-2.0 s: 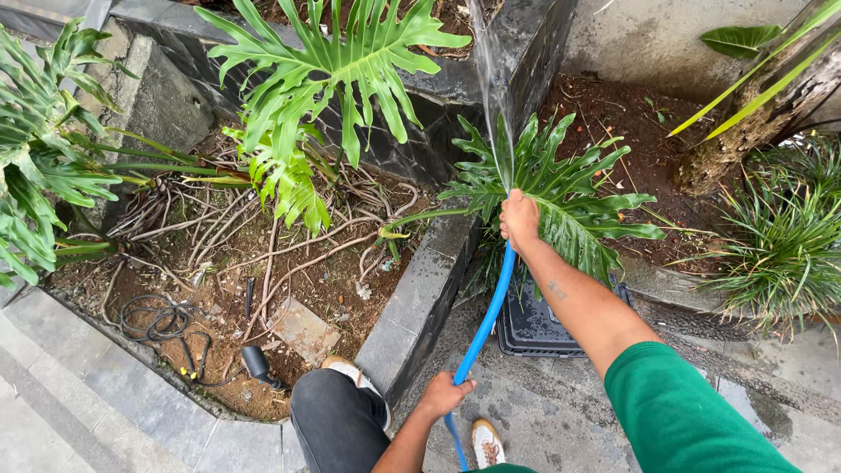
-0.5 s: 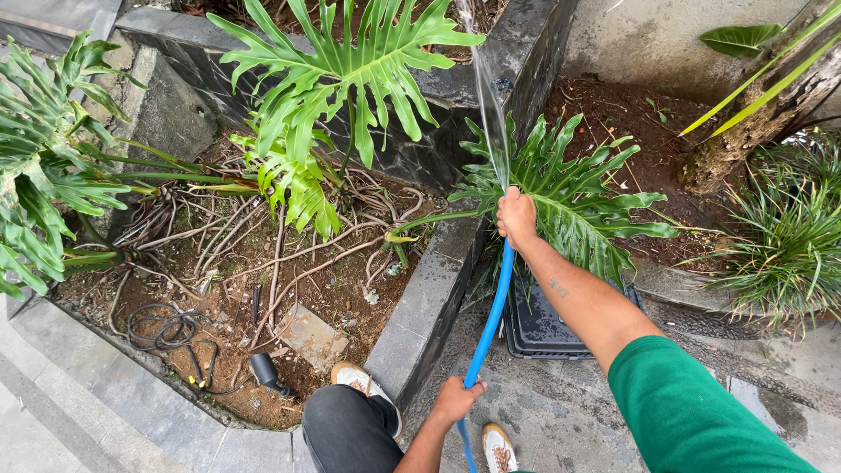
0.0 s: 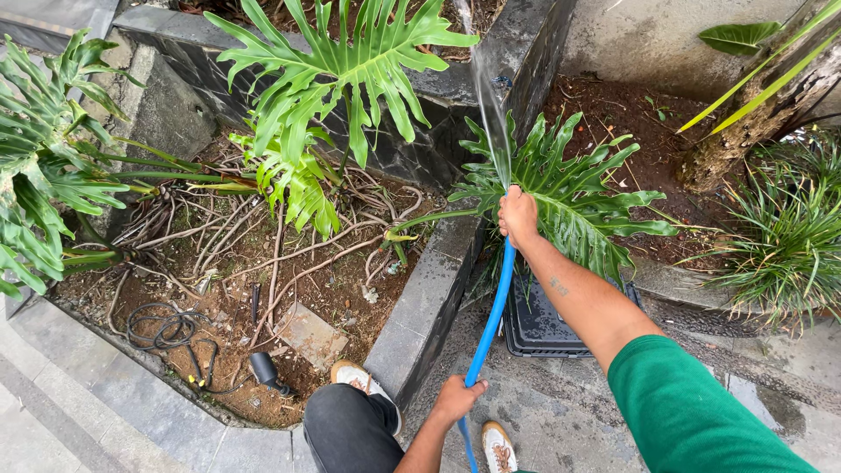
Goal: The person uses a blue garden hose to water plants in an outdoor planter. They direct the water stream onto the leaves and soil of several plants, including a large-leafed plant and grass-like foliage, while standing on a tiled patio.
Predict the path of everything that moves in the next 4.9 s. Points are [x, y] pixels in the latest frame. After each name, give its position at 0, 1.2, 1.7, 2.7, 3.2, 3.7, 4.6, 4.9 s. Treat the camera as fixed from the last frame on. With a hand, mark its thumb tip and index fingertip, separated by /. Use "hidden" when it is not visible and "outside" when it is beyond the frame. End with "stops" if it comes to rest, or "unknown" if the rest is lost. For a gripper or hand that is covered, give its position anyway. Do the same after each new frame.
blue garden hose: [493, 323] [509, 325] [507, 323] [509, 314] [501, 319] [477, 321] [492, 318] [490, 319]
left hand: [486, 383]/[477, 395] [491, 387]/[478, 396] [492, 386]/[483, 390] [497, 382]/[485, 391] [496, 383]/[485, 391] [484, 375]/[481, 381] [493, 374]/[488, 377] [494, 373]/[489, 373]
right hand: [513, 190]/[505, 205] [539, 196]/[531, 213] [515, 191]/[509, 211] [500, 187]/[497, 214] [490, 184]/[488, 210] [462, 190]/[457, 212] [481, 193]/[479, 212] [480, 192]/[478, 212]

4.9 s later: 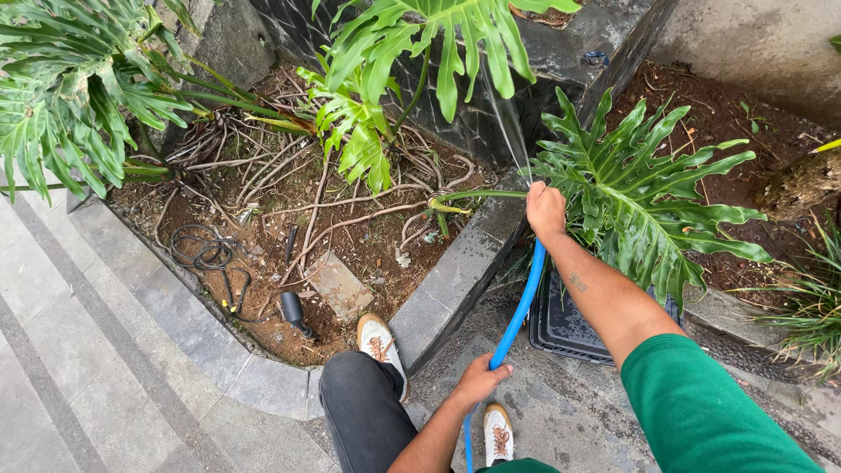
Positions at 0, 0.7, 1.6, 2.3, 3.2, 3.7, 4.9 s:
blue garden hose: [519, 314] [518, 311] [516, 309] [518, 309] [510, 338] [474, 354] outside
left hand: [511, 367]/[505, 366] [510, 367]/[504, 368] [510, 362]/[504, 364] [512, 363]/[505, 366] [509, 384]/[494, 388] [477, 400]/[471, 408] outside
right hand: [539, 182]/[530, 203] [537, 180]/[528, 200] [551, 175]/[537, 196] [554, 176]/[542, 195] [483, 238]/[487, 259] [457, 256]/[457, 274] [404, 389]/[403, 409]

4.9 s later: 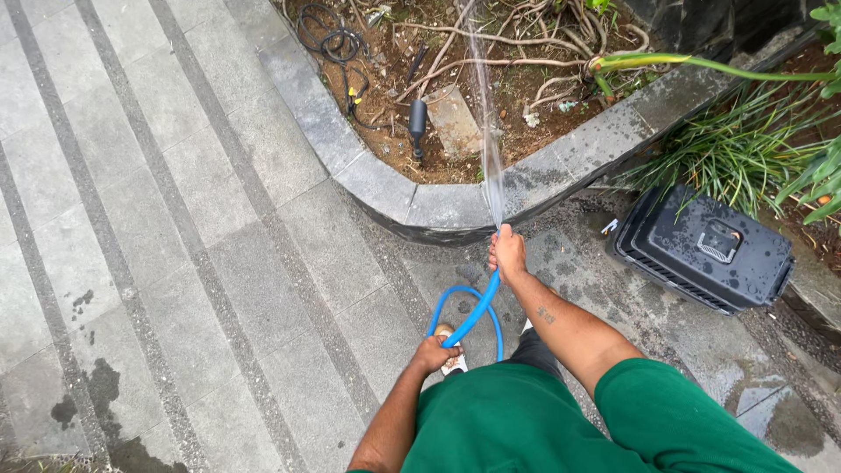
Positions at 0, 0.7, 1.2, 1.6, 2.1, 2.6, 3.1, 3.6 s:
left hand: [463, 352]/[455, 352] [464, 366]/[458, 362] [466, 369]/[459, 364] [465, 367]/[458, 363] [471, 370]/[464, 365] stops
right hand: [502, 227]/[495, 242] [497, 240]/[491, 256] [495, 242]/[488, 258] [502, 241]/[493, 257] [486, 241]/[484, 259] [479, 237]/[476, 256] [476, 238]/[474, 256] [490, 237]/[484, 255]

